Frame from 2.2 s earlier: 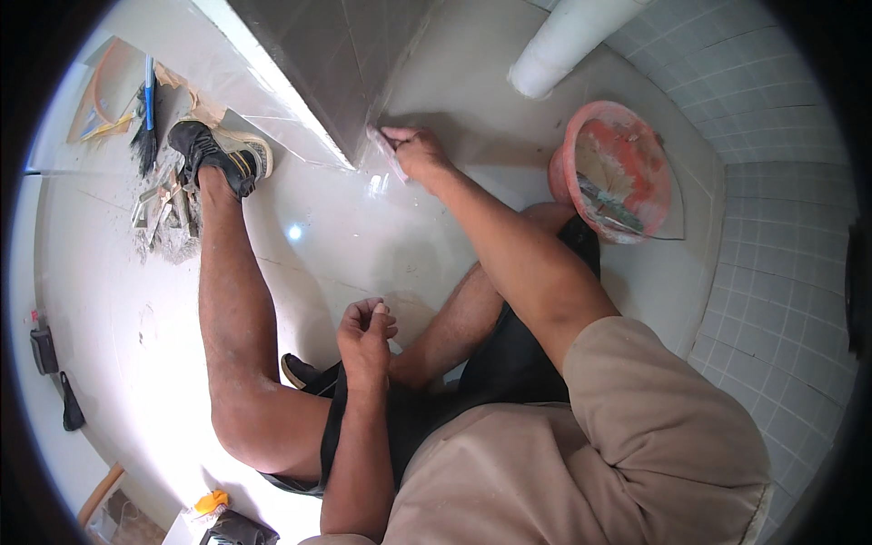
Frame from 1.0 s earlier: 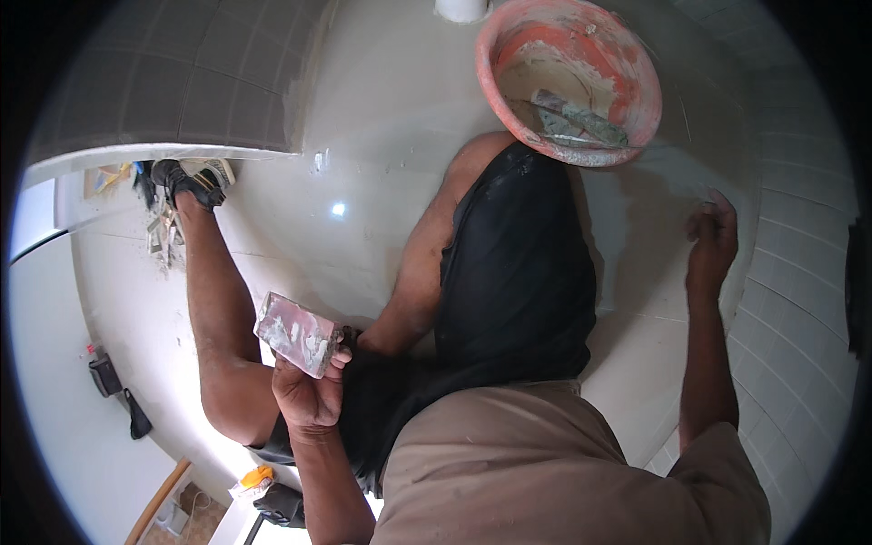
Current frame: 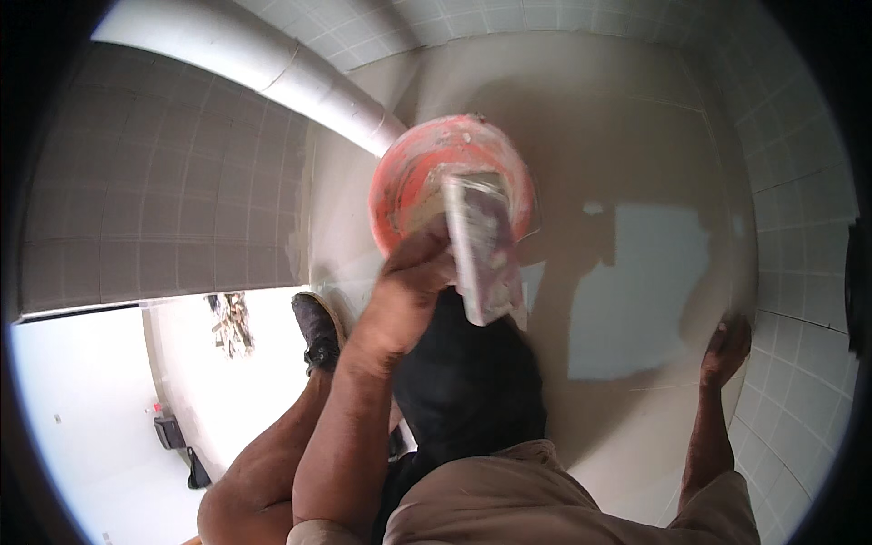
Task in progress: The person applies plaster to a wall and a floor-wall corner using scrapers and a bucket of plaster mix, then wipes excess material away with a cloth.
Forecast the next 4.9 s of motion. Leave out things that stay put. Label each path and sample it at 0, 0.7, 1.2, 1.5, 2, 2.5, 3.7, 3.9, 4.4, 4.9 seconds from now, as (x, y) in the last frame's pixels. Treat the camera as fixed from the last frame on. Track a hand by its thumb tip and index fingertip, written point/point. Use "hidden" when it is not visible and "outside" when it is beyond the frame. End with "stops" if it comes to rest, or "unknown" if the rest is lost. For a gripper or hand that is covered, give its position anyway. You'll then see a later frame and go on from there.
pink rectangular plaster float: (481, 247) (377, 57) outside outside (381, 77) (399, 124) (409, 237) (400, 233) (446, 178) (461, 172)
red plastic plaster bucket: (447, 184) (478, 161) (486, 70) (462, 79) (452, 102) (456, 109) (464, 103) stops
metal putty knife: (484, 90) (484, 90) (484, 90) (484, 90) (484, 90) (484, 90) (484, 90) (484, 90) (483, 112) (505, 122)
left hand: (456, 257)/(473, 226) (357, 61)/(398, 37) outside (372, 0)/outside (361, 76)/(386, 69) (376, 136)/(393, 133) (394, 255)/(403, 234) (390, 242)/(392, 218) (441, 180)/(420, 171) (444, 174)/(440, 165)
right hand: (724, 324)/(742, 315) (716, 325)/(740, 309) (713, 327)/(737, 311) (710, 326)/(735, 310) (714, 308)/(733, 290) (714, 238)/(723, 218) (698, 88)/(693, 78) outside (500, 97)/(494, 100) (519, 109)/(522, 113)

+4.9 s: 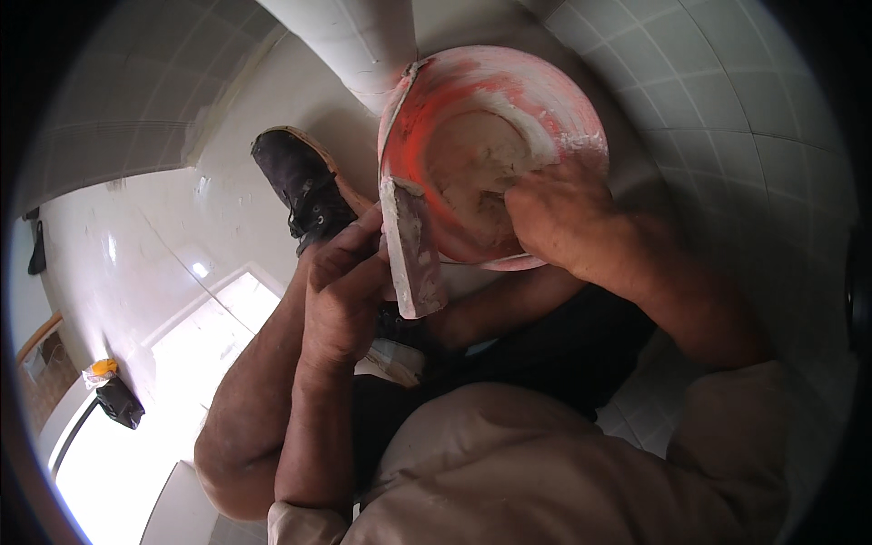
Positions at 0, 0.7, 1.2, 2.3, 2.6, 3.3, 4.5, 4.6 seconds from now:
pink rectangular plaster float: (411, 248) (404, 249) (406, 249) (501, 217) (456, 206) (463, 248) (483, 233) (484, 235)
metal putty knife: (507, 202) (493, 187) (496, 196) (550, 208) (577, 212) (586, 231) (604, 219) (603, 219)
left hand: (392, 248)/(402, 202) (390, 252)/(398, 197) (394, 258)/(396, 208) (470, 234)/(489, 176) (429, 236)/(451, 173) (445, 263)/(466, 198) (456, 245)/(481, 182) (459, 247)/(484, 183)
right hand: (531, 214)/(530, 213) (519, 200)/(516, 193) (536, 196)/(511, 186) (607, 270)/(588, 230) (610, 271)/(603, 240) (633, 278)/(636, 243) (640, 268)/(643, 227) (638, 267)/(640, 226)

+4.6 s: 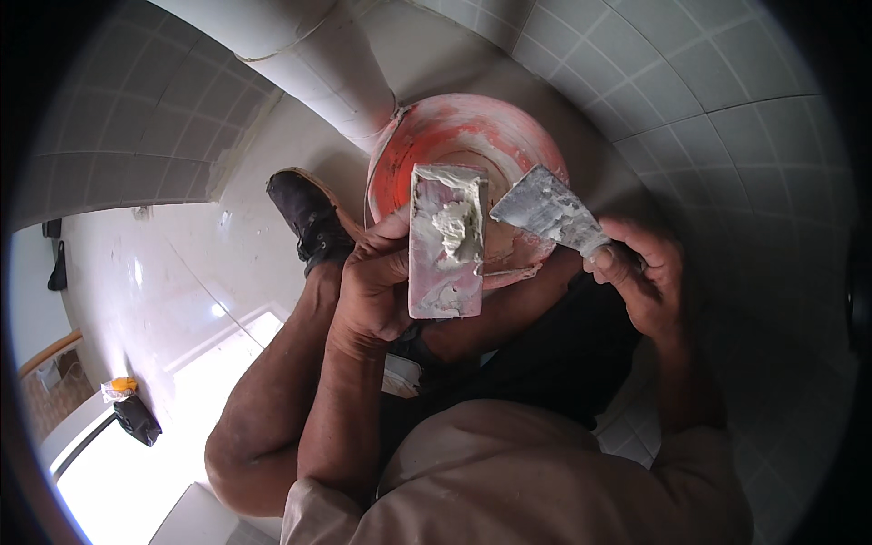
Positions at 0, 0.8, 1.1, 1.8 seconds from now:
pink rectangular plaster float: (447, 241) (467, 260) (471, 304) (399, 349)
metal putty knife: (561, 219) (547, 237) (595, 133) (564, 102)
left hand: (424, 252)/(446, 199) (438, 270)/(467, 216) (445, 314)/(476, 263) (369, 356)/(388, 309)
right hand: (600, 258)/(597, 220) (578, 253)/(585, 235) (621, 191)/(618, 160) (594, 133)/(584, 111)

